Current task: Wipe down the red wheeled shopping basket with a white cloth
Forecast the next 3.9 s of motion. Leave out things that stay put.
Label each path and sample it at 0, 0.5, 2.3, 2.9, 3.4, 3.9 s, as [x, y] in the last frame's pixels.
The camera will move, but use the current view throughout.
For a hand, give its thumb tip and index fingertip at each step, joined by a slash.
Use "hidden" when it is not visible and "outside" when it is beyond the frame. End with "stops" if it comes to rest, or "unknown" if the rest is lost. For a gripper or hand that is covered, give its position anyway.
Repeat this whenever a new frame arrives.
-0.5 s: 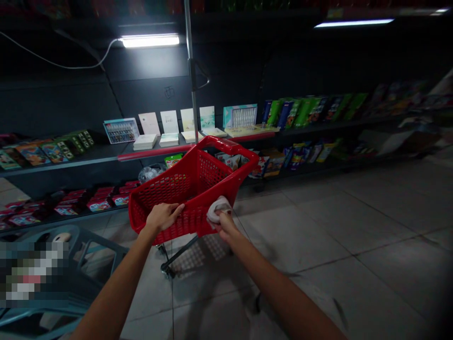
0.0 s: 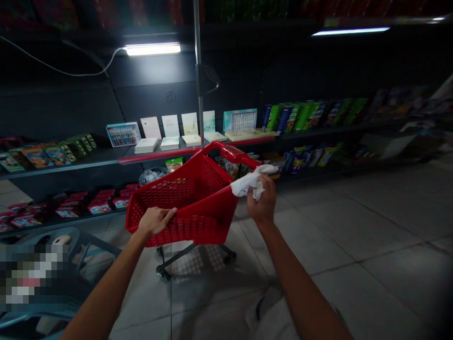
red wheeled shopping basket: [190, 198] [182, 202] [164, 207] [169, 204] [167, 203] [171, 203]
white cloth: [251, 182] hidden hidden [211, 184] [208, 188] [219, 162]
left hand: [175, 210]/[169, 223] [155, 209]/[156, 216] [154, 214]/[154, 227] [153, 213]/[157, 214] [149, 208]/[148, 219] [137, 207]/[144, 217]

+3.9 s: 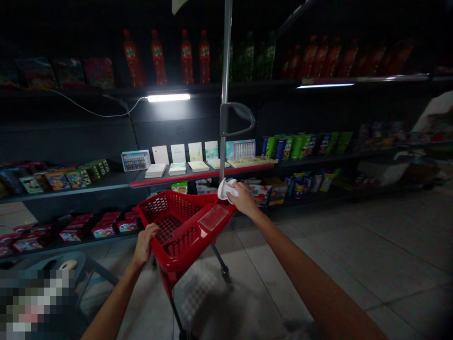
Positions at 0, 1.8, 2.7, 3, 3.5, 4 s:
red wheeled shopping basket: [183, 227] [166, 233] [171, 227] [171, 228] [174, 235] [177, 231]
white cloth: [227, 189] hidden [167, 233] [182, 233] [226, 219] [224, 223]
left hand: [154, 230]/[158, 240] [145, 228]/[151, 219] [154, 238]/[151, 245] [129, 240]/[132, 243] [105, 245]/[113, 246] [114, 237]/[121, 231]

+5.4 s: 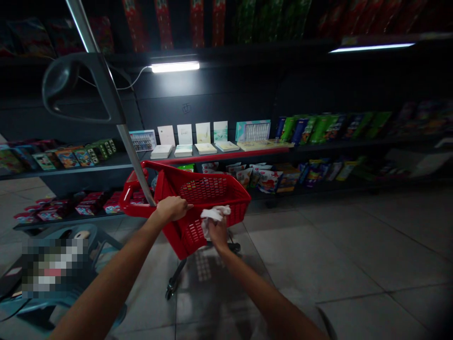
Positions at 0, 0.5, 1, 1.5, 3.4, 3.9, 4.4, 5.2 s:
red wheeled shopping basket: [193, 203] [200, 200] [195, 204] [193, 204] [193, 205] [189, 207] [193, 206] [182, 210]
white cloth: hidden [183, 254] [228, 205] [198, 231] hidden [239, 200] [233, 216] [208, 250]
left hand: [193, 205]/[183, 211] [206, 201]/[194, 207] [200, 202]/[189, 209] [198, 204]/[186, 209] [199, 206]/[186, 211] [195, 208]/[180, 212] [172, 199]/[166, 206] [181, 228]/[159, 212]

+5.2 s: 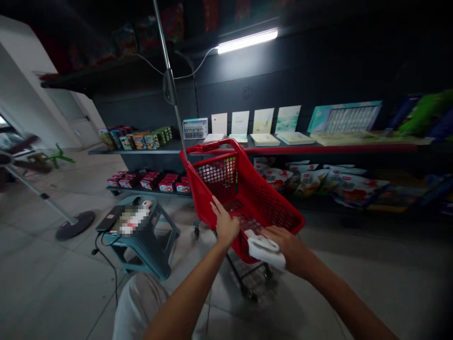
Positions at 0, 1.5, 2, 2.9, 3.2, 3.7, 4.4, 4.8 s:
white cloth: [265, 250] [249, 242] [235, 251] [245, 236] stops
left hand: [234, 219]/[212, 197] [211, 208]/[205, 188] [217, 206]/[208, 188] [127, 234]/[106, 224] [133, 232]/[116, 222] [135, 230]/[119, 222] [127, 234]/[119, 228] [127, 233]/[119, 227]
right hand: [264, 249]/[259, 243] [259, 252]/[243, 241] [231, 264]/[225, 262] [246, 236]/[245, 232] stops

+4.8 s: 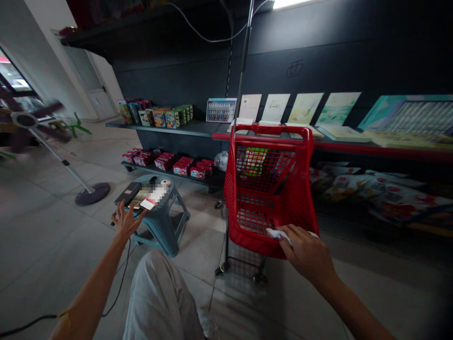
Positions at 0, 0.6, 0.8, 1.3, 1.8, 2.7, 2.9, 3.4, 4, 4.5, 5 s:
red wheeled shopping basket: [270, 193] [270, 192] [269, 192] [269, 192] [270, 190] [280, 189] [287, 189] [294, 191] [291, 189] [283, 190] [285, 198]
white cloth: [279, 234] [279, 235] [279, 235] [279, 234] [273, 232] [255, 255] [264, 256] [328, 267] [271, 263] [339, 232] [295, 237]
left hand: [145, 210]/[137, 203] [144, 212]/[137, 204] [143, 211]/[137, 203] [139, 208]/[133, 200] [248, 217]/[249, 215] [274, 223]/[267, 226] [280, 224]/[273, 227] [282, 222]/[275, 226] [283, 226]/[275, 229] [272, 226]/[265, 232] [241, 219]/[233, 226]
right hand: [282, 234]/[278, 231] [282, 235]/[278, 231] [281, 234]/[277, 231] [281, 234]/[277, 231] [279, 245]/[267, 227] [264, 246]/[266, 244] [268, 245]/[268, 245] [349, 260]/[356, 260] [285, 252]/[284, 252] [343, 256]/[334, 239] [310, 253]/[298, 238]

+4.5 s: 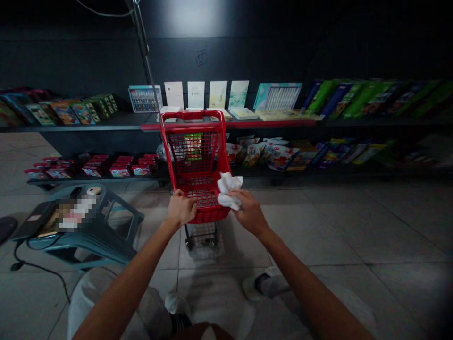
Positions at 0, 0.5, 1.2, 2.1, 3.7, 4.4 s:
red wheeled shopping basket: [197, 170] [195, 177] [196, 172] [204, 173] [215, 170] [214, 169]
white cloth: [229, 191] [204, 205] [201, 184] [248, 170] [178, 221] [232, 190]
left hand: [193, 202]/[192, 209] [167, 206]/[162, 215] [190, 203]/[186, 207] [188, 198]/[182, 207] [199, 186]/[196, 192] [199, 185]/[189, 203]
right hand: [233, 206]/[228, 196] [214, 213]/[206, 205] [207, 200]/[201, 186] [238, 177]/[243, 168] [191, 221]/[182, 216] [224, 196]/[227, 190]

